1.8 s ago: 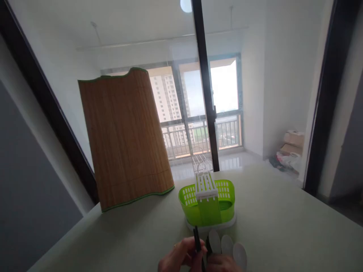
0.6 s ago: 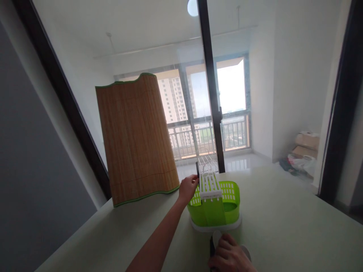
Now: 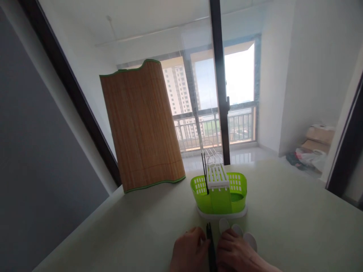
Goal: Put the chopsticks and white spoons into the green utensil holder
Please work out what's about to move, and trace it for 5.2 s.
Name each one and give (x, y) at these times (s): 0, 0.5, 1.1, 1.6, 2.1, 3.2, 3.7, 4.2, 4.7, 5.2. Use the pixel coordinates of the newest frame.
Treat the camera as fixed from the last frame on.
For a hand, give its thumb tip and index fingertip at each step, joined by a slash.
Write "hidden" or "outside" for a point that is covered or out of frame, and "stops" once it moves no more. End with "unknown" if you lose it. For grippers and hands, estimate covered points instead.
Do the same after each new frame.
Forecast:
pair of black chopsticks: (209, 242) (209, 244) (194, 220) (189, 217) (175, 185) (203, 174) stops
pair of black chopsticks: (212, 243) (212, 243) (212, 243) (212, 243) (212, 243) (212, 243) (208, 236) (209, 234) (209, 230) (212, 233)
left hand: (204, 238)/(204, 241) (206, 250)/(206, 247) (186, 227)/(190, 228) (189, 208)/(190, 201) (176, 183)/(176, 180) (197, 171)/(197, 166) (210, 240)/(205, 244) unknown
right hand: (214, 268)/(218, 264) outside/(219, 269) (220, 268)/(224, 265) (220, 265)/(222, 264) (219, 262)/(222, 262) (212, 255)/(220, 256) (213, 263)/(219, 260) (212, 259)/(217, 258) (214, 261)/(216, 251) (214, 255)/(218, 254)

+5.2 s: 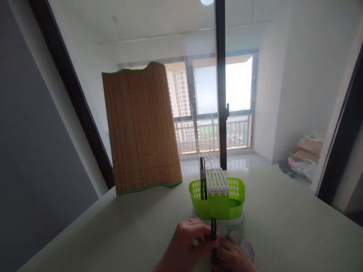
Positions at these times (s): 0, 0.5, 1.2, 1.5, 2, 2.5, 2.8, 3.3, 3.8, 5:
pair of black chopsticks: (214, 239) (185, 162) (200, 180) stops
white plastic spoon: (223, 232) (223, 232) (223, 232) (223, 232) (223, 232) (216, 238) (192, 185) (195, 183) (198, 185) (198, 185)
white plastic spoon: (235, 237) (235, 237) (235, 237) (235, 237) (235, 237) (235, 237) (235, 237) (235, 237) (235, 237) (207, 225)
left hand: (216, 242)/(219, 241) (187, 160)/(186, 158) (201, 173)/(199, 174) (201, 190)/(201, 191) (218, 231)/(219, 235) (212, 224)/(212, 227) (181, 175)/(179, 176) (191, 174)/(189, 176) (194, 184)/(191, 183) (202, 217)/(199, 222)
right hand: (211, 263)/(215, 263) (219, 255)/(213, 258) (220, 250)/(216, 254) (229, 229)/(225, 232) (226, 233)/(223, 230) (224, 237)/(221, 235) (222, 246)/(220, 251) (224, 242)/(224, 247) (227, 232)/(226, 238) (232, 241)/(230, 243)

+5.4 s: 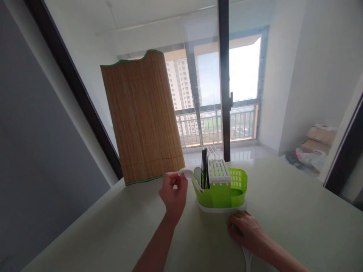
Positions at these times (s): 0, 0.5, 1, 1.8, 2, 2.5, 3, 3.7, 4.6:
white plastic spoon: (247, 253) (247, 253) (247, 253) (232, 232) (230, 235) (196, 169) (199, 172) (199, 177) (199, 177)
left hand: (184, 176)/(181, 179) (195, 172)/(193, 174) (202, 189)/(201, 190) (227, 224)/(226, 220) (225, 221)/(225, 226) (183, 159)/(179, 158) (194, 165)/(193, 166) (197, 176)/(196, 171) (219, 248)/(218, 251)
right hand: (234, 230)/(230, 229) (234, 232)/(229, 229) (236, 231)/(233, 229) (230, 219)/(225, 218) (230, 224)/(224, 220) (229, 229)/(223, 226) (228, 230)/(225, 232) (227, 231)/(225, 236) (239, 204)/(236, 194)

